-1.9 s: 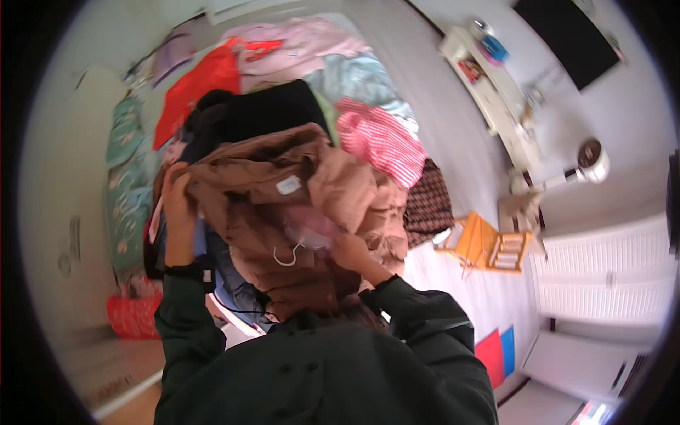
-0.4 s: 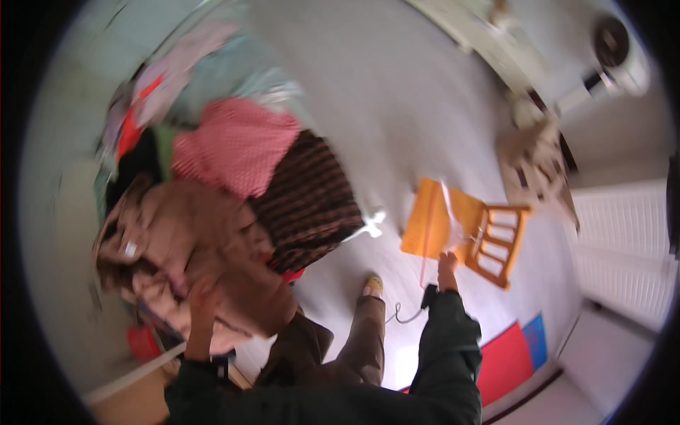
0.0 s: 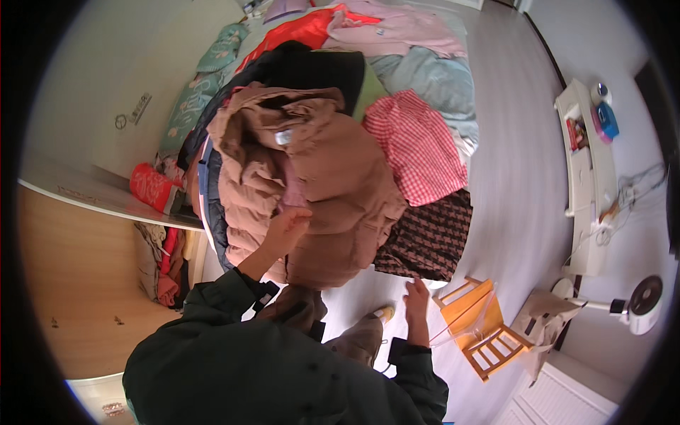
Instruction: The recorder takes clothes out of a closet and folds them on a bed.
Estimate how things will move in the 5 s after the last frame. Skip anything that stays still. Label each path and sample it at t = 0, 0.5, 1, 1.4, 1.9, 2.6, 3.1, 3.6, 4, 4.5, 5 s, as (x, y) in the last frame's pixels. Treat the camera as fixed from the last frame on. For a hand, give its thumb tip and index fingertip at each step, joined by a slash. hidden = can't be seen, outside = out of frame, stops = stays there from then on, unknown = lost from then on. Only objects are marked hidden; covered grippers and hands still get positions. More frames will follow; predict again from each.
brown hooded puffer coat: (303, 186) (287, 176) (268, 176) (230, 90) (297, 136) (289, 134) (310, 138) (290, 127) (295, 136) (301, 145) (304, 147)
left hand: (305, 223)/(308, 214) (237, 122)/(235, 96) (212, 183)/(211, 178) outside (247, 204)/(231, 182) (281, 199)/(271, 185) (282, 222)/(282, 220) (261, 209)/(264, 209) (267, 210)/(271, 210) (296, 198)/(287, 197) (293, 203)/(285, 195)
right hand: (408, 284)/(409, 279) (369, 175)/(385, 167) (342, 171)/(362, 148) outside (312, 226)/(335, 219) (288, 232)/(289, 211) (325, 241)/(324, 232) (333, 211)/(326, 193) (287, 237)/(285, 233) (291, 246)/(288, 253) (327, 235)/(320, 235)

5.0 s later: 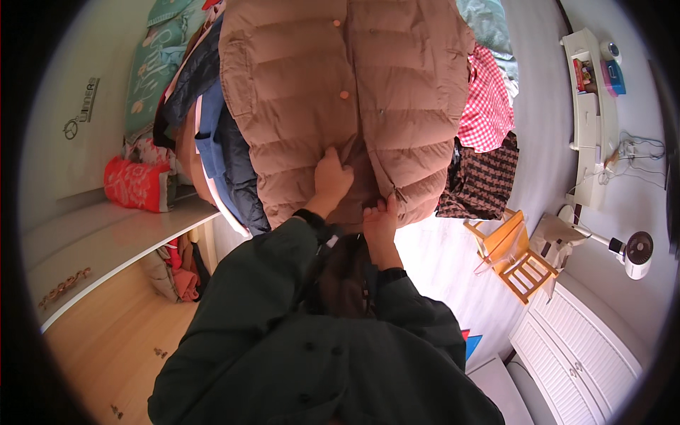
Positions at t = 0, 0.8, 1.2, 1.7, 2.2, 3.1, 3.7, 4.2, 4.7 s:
brown hooded puffer coat: (348, 90) (360, 93) (363, 87) (364, 88) (362, 92) (361, 94) (358, 73) stops
left hand: (348, 164)/(335, 155) (368, 198)/(373, 183) (371, 198)/(374, 188) (370, 200)/(374, 191) (370, 202)/(375, 196) (370, 197)/(369, 191) (374, 125)/(359, 124) (348, 124)/(340, 122) (357, 128)/(360, 121)
right hand: (399, 196)/(386, 194) (380, 200)/(379, 194) (379, 203)/(375, 198) (381, 209)/(379, 196) (381, 208)/(377, 207) (373, 214)/(368, 207) (383, 134)/(393, 140) (365, 124)/(373, 129) (376, 123)/(368, 120)

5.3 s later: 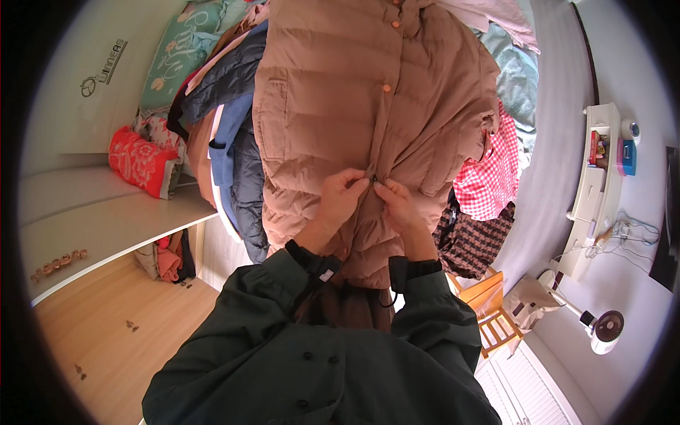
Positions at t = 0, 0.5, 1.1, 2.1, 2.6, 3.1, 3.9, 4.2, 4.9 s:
brown hooded puffer coat: (374, 125) (373, 124) (375, 120) (354, 147) (358, 156) (358, 162) (358, 157) (365, 144) (364, 141)
left hand: (365, 181)/(367, 177) (365, 183)/(365, 178) (360, 191)/(364, 182) (338, 201)/(332, 196) (354, 213)/(355, 206) (353, 216)/(356, 211) (358, 217)/(355, 212) (371, 130)/(368, 115) (361, 124)/(356, 125)
right hand: (379, 185)/(371, 182) (378, 184)/(368, 184) (376, 199)/(379, 206) (358, 200)/(375, 197) (372, 217)/(372, 225) (367, 220)/(373, 225) (362, 229)/(369, 230) (393, 142)/(410, 133) (394, 152)/(394, 144)

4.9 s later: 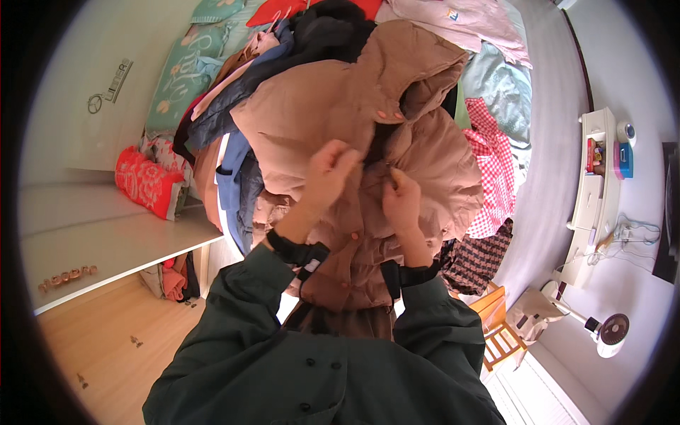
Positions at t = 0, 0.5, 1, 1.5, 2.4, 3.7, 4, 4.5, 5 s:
brown hooded puffer coat: (361, 170) (357, 175) (358, 170) (360, 173) (359, 175) (348, 197) (345, 225) (341, 263) (339, 247)
left hand: (358, 155)/(353, 155) (363, 162)/(368, 162) (366, 175)/(367, 167) (369, 181)/(368, 182) (372, 195)/(369, 191) (349, 148)/(357, 138) (366, 221)/(362, 201) (361, 251)/(363, 233) (335, 206)/(342, 192)
right hand: (390, 179)/(390, 172) (399, 169)/(402, 163) (381, 175)/(381, 177) (380, 184)/(383, 188) (375, 201)/(379, 197) (409, 190)/(393, 194) (381, 227)/(370, 231) (391, 244)/(380, 254) (426, 250)/(422, 219)

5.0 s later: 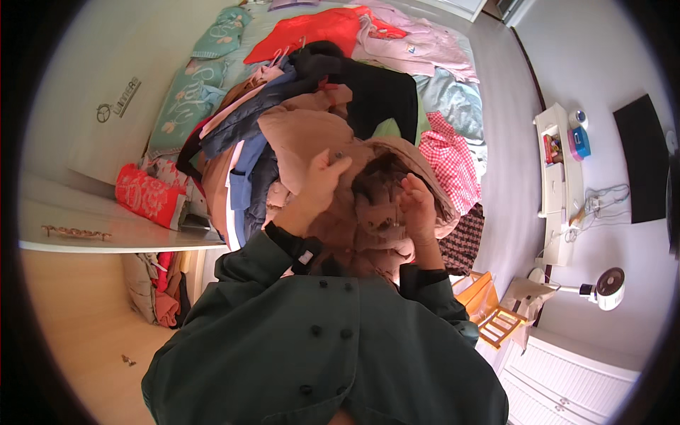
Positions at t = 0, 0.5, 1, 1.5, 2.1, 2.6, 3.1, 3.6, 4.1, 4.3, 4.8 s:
brown hooded puffer coat: (351, 197) (353, 185) (351, 177) (352, 175) (351, 174) (351, 174) (354, 183) (352, 187) (351, 183) (351, 182) (354, 189)
left hand: (349, 159)/(353, 151) (354, 142)/(356, 139) (371, 184)/(375, 172) (376, 186)/(386, 176) (372, 186)/(382, 178) (366, 194)/(381, 181) (363, 167)/(364, 162) (372, 170)/(376, 165) (372, 173)/(377, 167) (372, 176)/(380, 169) (351, 146)/(365, 128)
right hand: (413, 191)/(406, 174) (393, 204)/(388, 204) (387, 182)/(385, 198) (390, 187)/(387, 201) (390, 186)/(391, 192) (383, 187)/(387, 201) (391, 184)/(397, 193) (384, 176)/(382, 187) (379, 175)/(379, 182) (380, 175)/(380, 179) (388, 186)/(391, 190)

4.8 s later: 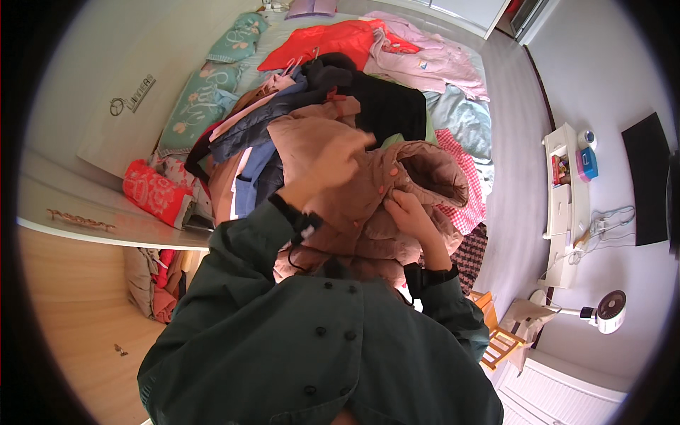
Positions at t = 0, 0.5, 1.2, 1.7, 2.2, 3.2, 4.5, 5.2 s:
brown hooded puffer coat: (356, 202) (355, 196) (342, 162) (341, 168) (329, 162) (320, 166) (318, 163) (313, 163)
left hand: (355, 158)/(370, 141) (316, 152)/(317, 145) (247, 103)/(231, 88) (288, 227)/(284, 224) (276, 213)/(260, 193) (278, 149)/(288, 146) (299, 152)/(302, 146) (298, 171)/(305, 177)
right hand: (390, 200)/(393, 204) (443, 213)/(431, 212) (435, 138)/(437, 135) (415, 224)/(427, 213) (430, 184)/(421, 190) (370, 173)/(366, 161) (355, 161)/(353, 167) (327, 189)/(331, 193)

